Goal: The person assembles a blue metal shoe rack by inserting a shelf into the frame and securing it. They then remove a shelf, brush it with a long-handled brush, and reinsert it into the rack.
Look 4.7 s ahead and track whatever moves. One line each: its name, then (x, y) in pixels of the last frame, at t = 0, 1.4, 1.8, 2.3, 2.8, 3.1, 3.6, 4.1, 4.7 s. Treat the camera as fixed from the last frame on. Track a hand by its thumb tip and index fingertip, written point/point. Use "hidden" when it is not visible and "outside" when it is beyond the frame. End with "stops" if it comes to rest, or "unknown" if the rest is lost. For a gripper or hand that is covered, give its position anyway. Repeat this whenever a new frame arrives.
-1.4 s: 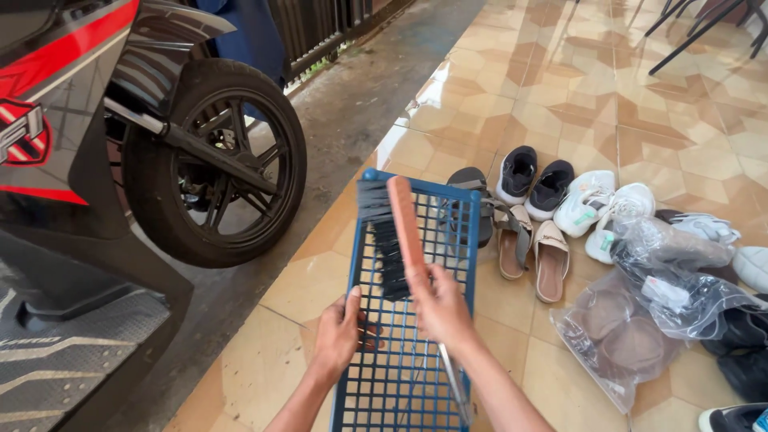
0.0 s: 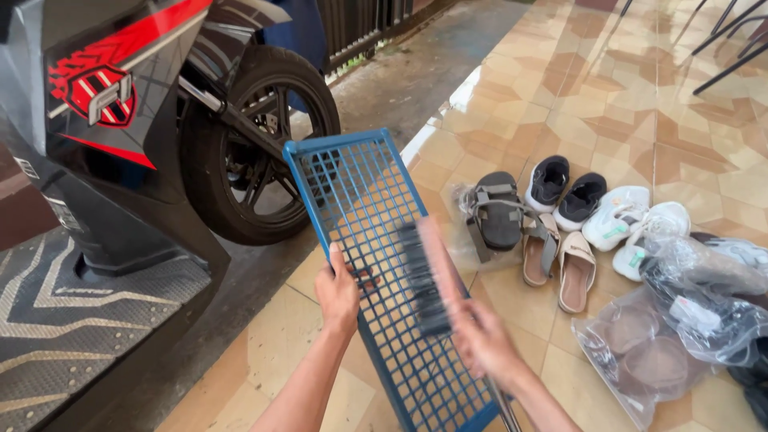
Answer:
blue mesh shelf: (384, 276) (376, 269) (420, 282) (429, 296) (427, 333) (420, 337) (417, 344) (424, 349) (415, 342)
pink brush with black bristles: (434, 282) (468, 286) (453, 246) (437, 255) (436, 288) (444, 267) (463, 233) (468, 247) (494, 247)
left hand: (333, 248)/(354, 268) (316, 244)/(343, 259) (346, 235)/(371, 245) (370, 236)/(386, 257) (365, 246)/(386, 265) (366, 254)/(379, 278) (382, 257)/(392, 287) (375, 268)/(389, 302) (387, 261)/(398, 290)
right hand: (455, 312)/(449, 314) (486, 310)/(483, 336) (472, 264)/(462, 292) (467, 263)/(464, 268) (472, 294)/(468, 287) (474, 284)/(480, 272) (478, 265)/(486, 242) (485, 272)/(492, 257) (482, 298)/(510, 310)

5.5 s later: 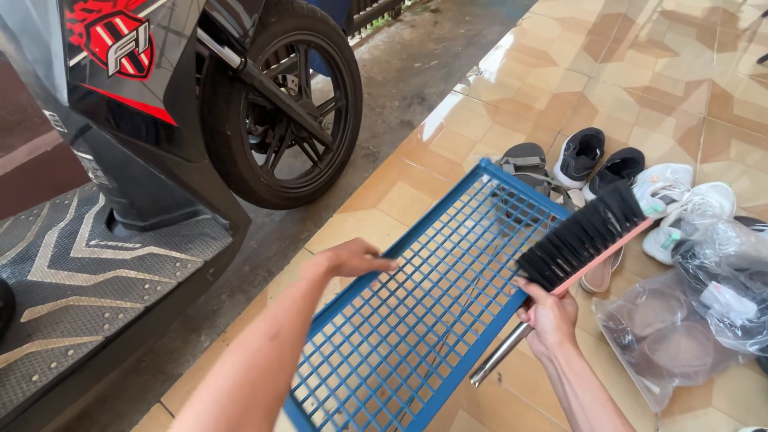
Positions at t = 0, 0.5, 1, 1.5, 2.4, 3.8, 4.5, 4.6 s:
blue mesh shelf: (422, 306) (437, 302) (443, 273) (447, 266) (471, 283) (472, 278) (462, 277) (463, 275)
pink brush with black bristles: (588, 242) (598, 245) (618, 251) (570, 236) (384, 256) (392, 265) (449, 237) (425, 238)
left hand: (397, 267)/(381, 269) (345, 289)/(350, 300) (293, 231)/(318, 236) (321, 232)/(322, 224) (324, 226)/(336, 229) (326, 225)/(347, 232) (323, 223)/(327, 227) (322, 221)/(328, 226)
right hand: (527, 284)/(530, 275) (536, 266)/(550, 275) (551, 256)/(563, 274) (544, 260)/(554, 285) (410, 280)/(428, 272) (410, 286)/(421, 279) (458, 270)/(475, 259) (443, 278)/(462, 269)

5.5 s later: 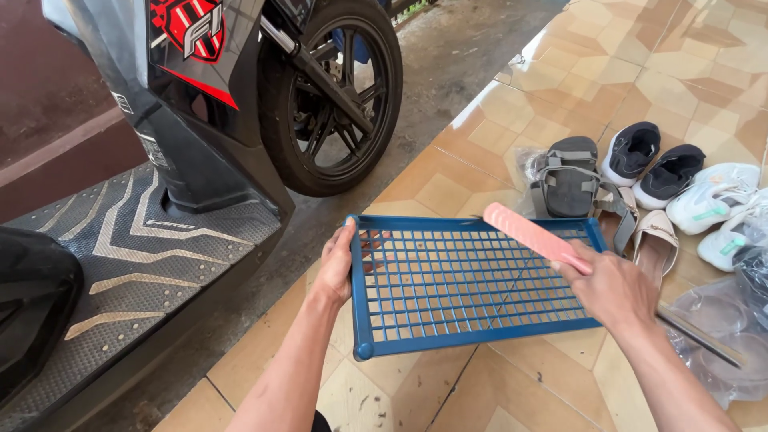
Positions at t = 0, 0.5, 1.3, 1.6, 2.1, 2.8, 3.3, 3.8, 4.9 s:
blue mesh shelf: (482, 282) (494, 292) (491, 281) (488, 284) (490, 285) (492, 286) (492, 284) (484, 293) (452, 298)
pink brush with black bristles: (534, 240) (422, 251) (567, 243) (433, 265) (412, 285) (416, 269) (405, 287) (458, 286) (391, 300)
left hand: (349, 219)/(361, 223) (365, 222)/(370, 225) (353, 219)/(369, 223) (361, 223)/(370, 224) (366, 224)/(375, 228) (368, 230)/(379, 239) (364, 229)/(373, 240) (356, 242)/(359, 251) (337, 274)/(321, 259)
right hand: (561, 263)/(570, 245) (453, 273)/(461, 258) (591, 280)/(616, 256) (444, 309)/(457, 295) (424, 315)/(422, 316) (428, 291)/(416, 304) (422, 301)/(421, 331) (466, 312)/(482, 309) (400, 335)/(402, 335)

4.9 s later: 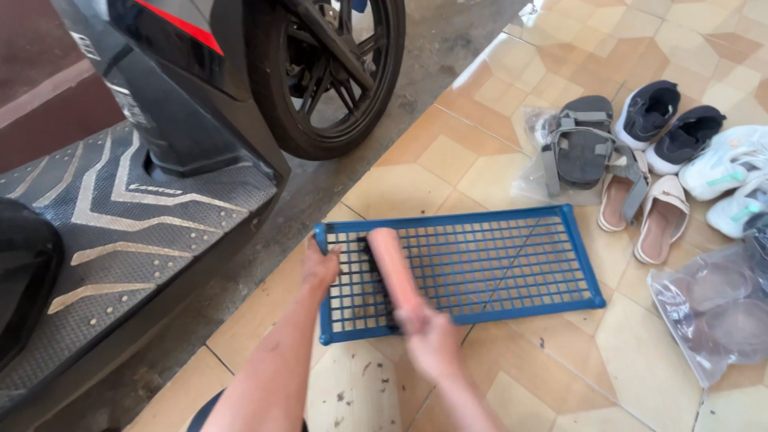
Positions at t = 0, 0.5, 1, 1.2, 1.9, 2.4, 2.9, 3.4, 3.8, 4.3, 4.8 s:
blue mesh shelf: (456, 271) (453, 279) (465, 276) (471, 278) (462, 274) (465, 269) (453, 263) (451, 264) (535, 271) (605, 274) outside
pink brush with black bristles: (394, 278) (552, 251) (364, 290) (405, 287) (485, 269) (460, 263) (611, 338) (612, 362) (647, 398) stops
left hand: (335, 250)/(317, 234) (338, 265)/(320, 257) (335, 269)/(333, 252) (348, 260)/(337, 246) (345, 254)/(335, 240) (348, 249)/(337, 234) (336, 238)/(331, 236) (319, 244)/(316, 246) (386, 227)/(385, 238) (474, 194)/(432, 175) (604, 223)/(581, 203)
right hand: (404, 314)/(405, 313) (547, 283)/(565, 276) (374, 330)/(384, 317) (416, 318)/(419, 319) (486, 316)/(491, 317) (472, 295)/(480, 291) (577, 375)/(611, 361) (572, 403)/(606, 380) outside outside outside

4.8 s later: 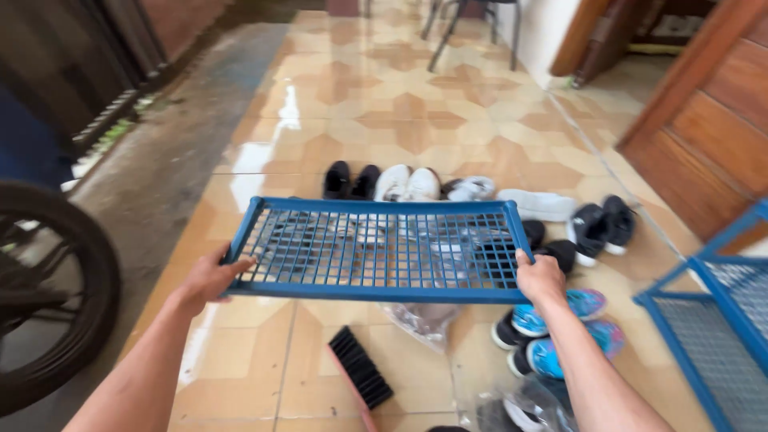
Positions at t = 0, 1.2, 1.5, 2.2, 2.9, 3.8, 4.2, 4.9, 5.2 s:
blue mesh shelf: (382, 248) (694, 170) outside outside outside outside outside outside outside
left hand: (255, 261)/(243, 253) (502, 114)/(493, 110) (597, 110)/(587, 105) outside outside outside outside outside outside
right hand: (522, 252)/(524, 266) outside outside unknown

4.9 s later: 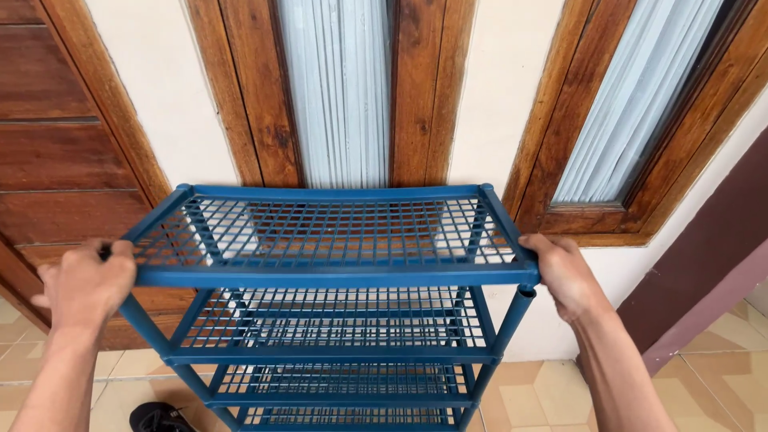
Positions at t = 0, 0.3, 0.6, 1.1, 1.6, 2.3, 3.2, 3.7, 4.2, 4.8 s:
blue mesh shelf: (331, 235) (325, 241) (303, 246) (276, 264) (232, 263) (222, 259) (219, 267) (248, 249) (254, 251) (244, 247)
left hand: (120, 245)/(110, 248) (250, 189)/(234, 183) (464, 183)/(453, 179) (440, 210)/(413, 243) (401, 211)/(360, 234) (371, 207)/(335, 230) (391, 204)/(369, 204) (450, 262)/(438, 245) (445, 253)/(429, 269) (446, 246)/(433, 258)
right hand: (529, 233)/(516, 258) (523, 239)/(512, 261) (505, 274)/(486, 271) (424, 318)/(404, 284) (382, 257)/(380, 235) (359, 250)/(349, 233) (371, 248)/(359, 232) (404, 229)/(396, 213) (431, 277)/(405, 324) (440, 280)/(414, 304)

